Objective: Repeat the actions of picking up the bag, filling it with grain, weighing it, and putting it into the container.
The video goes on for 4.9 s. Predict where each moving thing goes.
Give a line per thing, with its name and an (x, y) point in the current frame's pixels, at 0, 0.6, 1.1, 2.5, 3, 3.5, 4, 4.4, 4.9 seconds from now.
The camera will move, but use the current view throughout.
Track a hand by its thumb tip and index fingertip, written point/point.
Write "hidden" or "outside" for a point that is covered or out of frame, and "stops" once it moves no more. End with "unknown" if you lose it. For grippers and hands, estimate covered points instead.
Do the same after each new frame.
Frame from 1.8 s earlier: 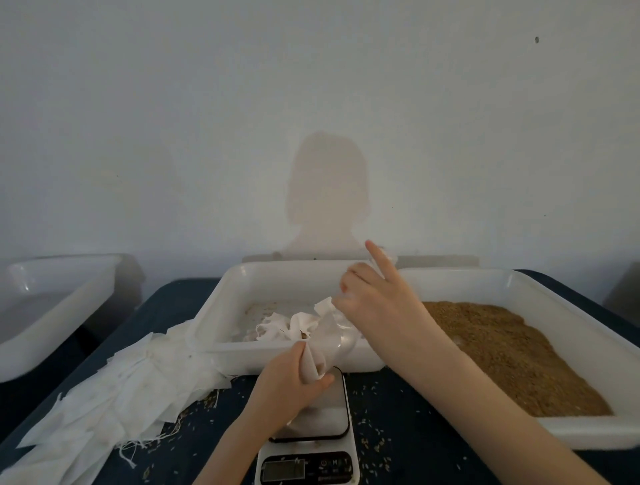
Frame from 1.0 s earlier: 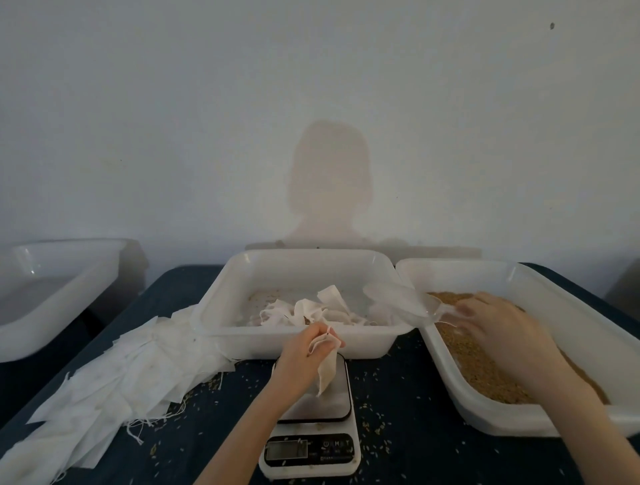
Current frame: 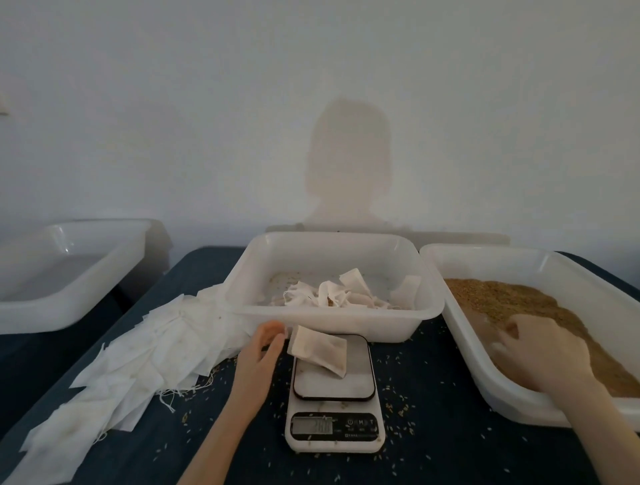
clear plastic scoop: (490, 338) (496, 341) (494, 295) (364, 260) (542, 299) (487, 318) (489, 283) (441, 283) (430, 309)
small white drawstring bag: (319, 350) (322, 352) (344, 338) (370, 325) (365, 335) (368, 339) (352, 333) (343, 326) (351, 336)
left hand: (282, 334)/(288, 325) (298, 343)/(300, 340) (346, 305)/(344, 308) (391, 345)/(386, 321) (385, 348)/(377, 332) (391, 354)/(380, 347) (372, 348)/(365, 338) (361, 336)/(351, 318) (367, 346)/(360, 329)
right hand: (495, 326)/(507, 335) (506, 346)/(515, 356) (498, 310)/(514, 317) (377, 304)/(383, 294) (589, 303)/(585, 296) (517, 322)/(518, 320) (507, 299)/(509, 300) (477, 308)/(460, 288) (471, 325)/(445, 304)

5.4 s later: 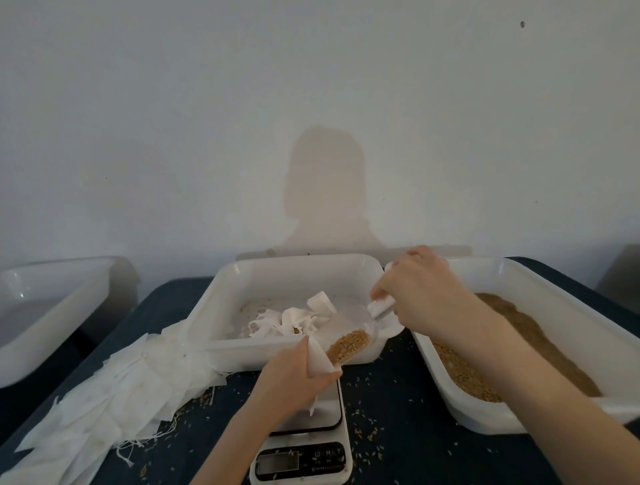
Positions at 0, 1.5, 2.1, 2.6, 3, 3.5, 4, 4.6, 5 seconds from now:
clear plastic scoop: (365, 325) (442, 345) stops
small white drawstring bag: (319, 368) (303, 389) (299, 393) (299, 393) (299, 393) (301, 392) (284, 316) (273, 322) (275, 320)
left hand: (341, 370)/(322, 350) (306, 398)/(305, 368) (248, 392)/(248, 375) (245, 394)/(247, 383) (254, 396)/(254, 382) (285, 402)/(287, 380) (274, 300)/(279, 309) (264, 316)/(267, 313) (179, 383)/(168, 362)
right hand: (396, 289)/(364, 291) (432, 324)/(443, 339) (352, 376)/(356, 398) (350, 383)/(356, 405) (349, 385)/(352, 405) (349, 385)/(356, 404) (349, 384)/(358, 404) (351, 382)/(353, 396) (380, 400)/(363, 378)

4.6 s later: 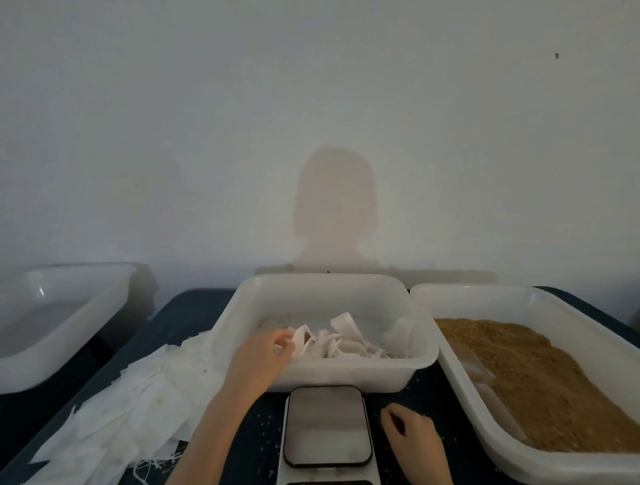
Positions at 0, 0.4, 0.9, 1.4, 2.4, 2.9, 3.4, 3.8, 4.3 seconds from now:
small white drawstring bag: hidden hidden (205, 398) (289, 375) (328, 399) (334, 409) (342, 392) (351, 403) (369, 397)
left hand: (291, 336)/(293, 332) (200, 400)/(190, 377) (189, 381)/(198, 365) (286, 361)/(295, 345) (334, 384)/(323, 347) (328, 389)/(326, 368) (363, 443)/(351, 357) (358, 415)/(352, 398) (381, 412)/(376, 398)
right hand: (378, 412)/(380, 428) (408, 434)/(392, 409) (395, 416)/(388, 404) (280, 383)/(280, 383) (325, 385)/(334, 388) (341, 386)/(326, 377) (326, 403)/(343, 393) (362, 389)/(356, 383) (480, 388)/(491, 391)

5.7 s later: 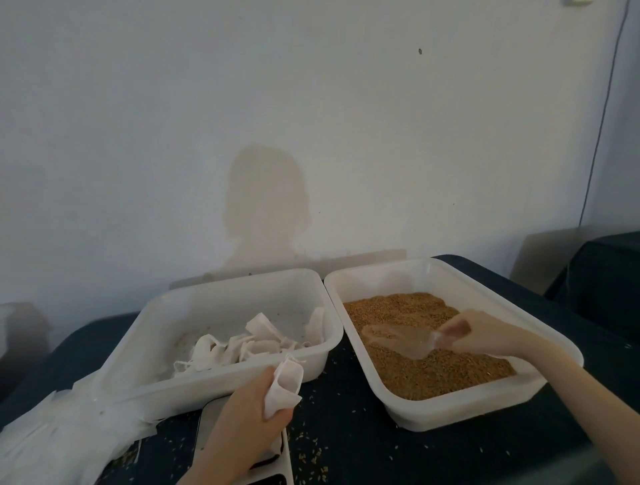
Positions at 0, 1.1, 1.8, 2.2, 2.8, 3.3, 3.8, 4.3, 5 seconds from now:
clear plastic scoop: (415, 340) (335, 341) (307, 330) (378, 322) (443, 355) (416, 338) (363, 339) (344, 331) (317, 316)
small white drawstring bag: (284, 391) (283, 389) (278, 385) (278, 382) (289, 387) (292, 385) (297, 382) (297, 384) (284, 377)
left hand: (271, 398)/(280, 376) (298, 400)/(281, 372) (286, 384)/(261, 360) (290, 382)/(275, 358) (292, 391)/(281, 368) (292, 383)/(283, 360) (305, 381)/(301, 360) (310, 380)/(295, 363) (297, 367)/(284, 370)
right hand: (438, 348)/(427, 340) (371, 333)/(342, 324) (348, 300)/(312, 309) (407, 318)/(388, 309) (451, 343)/(454, 338) (438, 339)/(426, 335) (393, 329)/(367, 324) (375, 310)/(342, 304) (380, 301)/(337, 295)

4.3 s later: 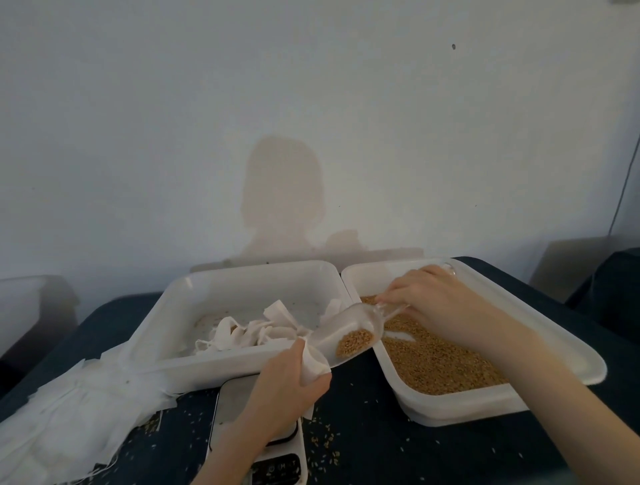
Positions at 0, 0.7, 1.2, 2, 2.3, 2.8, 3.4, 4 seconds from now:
clear plastic scoop: (365, 322) (340, 305) (412, 312) (402, 357) stops
small white drawstring bag: (313, 370) (301, 363) (283, 378) (236, 409) (235, 413) (235, 414) (243, 401) (258, 374)
left hand: (327, 367)/(313, 350) (315, 354)/(302, 356) (287, 355)/(284, 343) (237, 415)/(220, 378) (211, 420)/(205, 387) (194, 412)/(207, 405) (234, 366)/(231, 353) (270, 374)/(246, 331)
right hand: (396, 304)/(363, 295) (402, 295)/(359, 286) (429, 325)/(438, 334) (315, 363)/(312, 364) (310, 393)/(302, 392) (317, 389)/(310, 395) (227, 374)/(253, 387) (262, 350)/(270, 361)

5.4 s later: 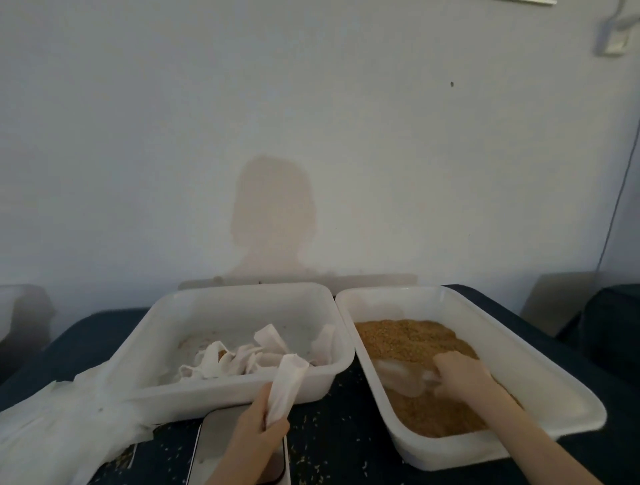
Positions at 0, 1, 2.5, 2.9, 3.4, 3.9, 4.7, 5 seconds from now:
clear plastic scoop: (412, 379) (433, 366) (334, 353) (324, 345) (315, 332) (395, 345) (398, 386) (398, 386)
small white drawstring bag: (285, 390) (286, 391) (291, 414) (281, 404) (270, 394) (272, 409) (226, 426) (223, 425)
left hand: (282, 413)/(273, 376) (288, 420)/(277, 383) (298, 423)/(295, 391) (290, 412)/(287, 390) (282, 402)/(285, 392) (273, 416)/(267, 422) (235, 445)/(220, 396) (201, 440)/(195, 405)
right hand: (435, 386)/(437, 378) (472, 383)/(447, 368) (363, 319)/(328, 315) (353, 312)/(320, 304) (351, 305)/(320, 293) (415, 361)/(419, 359) (291, 397)/(295, 406) (299, 429)/(296, 437)

